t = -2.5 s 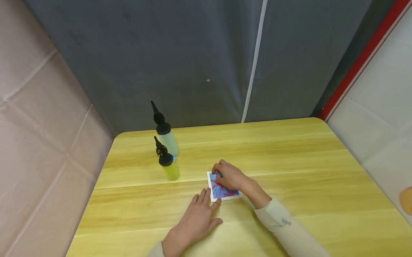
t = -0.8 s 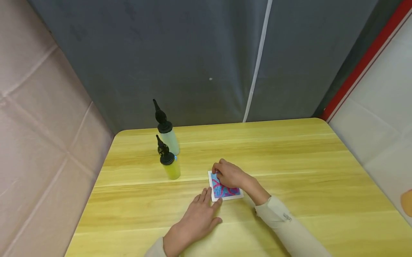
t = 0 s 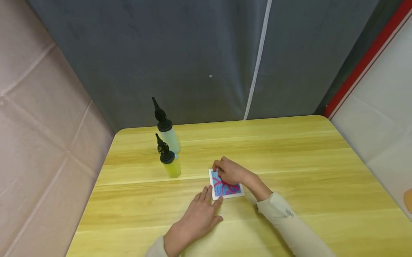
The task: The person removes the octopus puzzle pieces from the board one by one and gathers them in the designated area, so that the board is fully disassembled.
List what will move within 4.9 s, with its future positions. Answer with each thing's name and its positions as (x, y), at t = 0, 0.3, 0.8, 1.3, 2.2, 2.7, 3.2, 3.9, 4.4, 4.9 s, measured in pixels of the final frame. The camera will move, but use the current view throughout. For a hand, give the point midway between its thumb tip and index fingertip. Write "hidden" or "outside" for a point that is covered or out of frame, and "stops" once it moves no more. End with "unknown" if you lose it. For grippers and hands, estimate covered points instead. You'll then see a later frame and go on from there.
blue corner puzzle piece with pink tentacle: (214, 174) (214, 174) (214, 174) (214, 174) (215, 174) (215, 173) (215, 173) (216, 173) (219, 171) (225, 170)
right hand: (216, 174) (216, 174) (216, 176) (216, 175) (216, 173) (216, 172) (216, 172) (218, 172) (221, 169) (228, 169)

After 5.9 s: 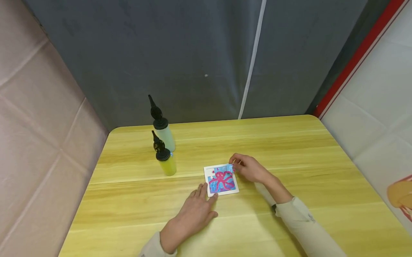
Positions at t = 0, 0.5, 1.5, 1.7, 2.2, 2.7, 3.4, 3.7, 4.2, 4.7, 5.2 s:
blue corner puzzle piece with pink tentacle: (230, 168) (236, 168) (242, 165) (242, 165) (243, 165) (242, 166) (241, 168) (241, 168) hidden hidden hidden
right hand: (232, 167) (238, 166) (245, 163) (245, 163) (244, 163) (244, 164) (237, 164) (234, 162) (227, 164) (219, 170) (216, 174)

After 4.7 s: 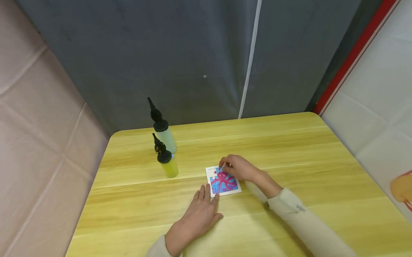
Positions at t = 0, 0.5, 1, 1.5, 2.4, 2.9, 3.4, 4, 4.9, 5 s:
blue edge puzzle piece with pink octopus head: (220, 171) (220, 171) (220, 171) (220, 171) (221, 171) (221, 171) (224, 174) (224, 177) (230, 169) (231, 169)
right hand: (221, 170) (218, 174) (218, 174) (218, 170) (221, 170) (222, 169) (222, 168) (224, 174) (232, 167) (233, 166)

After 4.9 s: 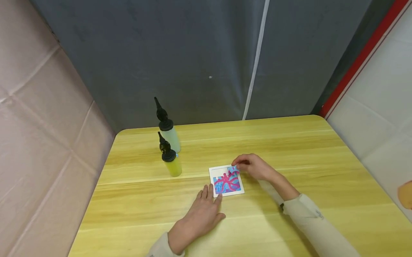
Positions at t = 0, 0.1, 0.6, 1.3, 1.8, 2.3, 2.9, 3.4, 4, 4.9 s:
blue edge puzzle piece with pink octopus head: (233, 170) (234, 170) (242, 168) (250, 167) (254, 167) (256, 167) (260, 165) stops
right hand: (235, 168) (236, 167) (243, 165) (252, 164) (256, 164) (259, 164) (263, 163) (262, 162) (261, 164) (256, 163)

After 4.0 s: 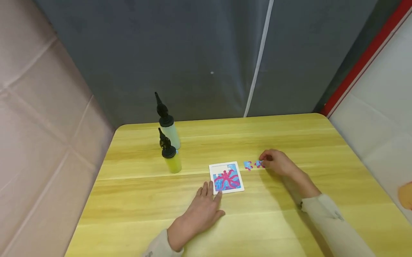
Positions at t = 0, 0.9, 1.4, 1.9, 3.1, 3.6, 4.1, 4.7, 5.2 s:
right hand: (261, 162) (257, 161) (248, 163) (241, 164) (232, 172) (232, 171) (232, 170) (234, 166) (234, 166)

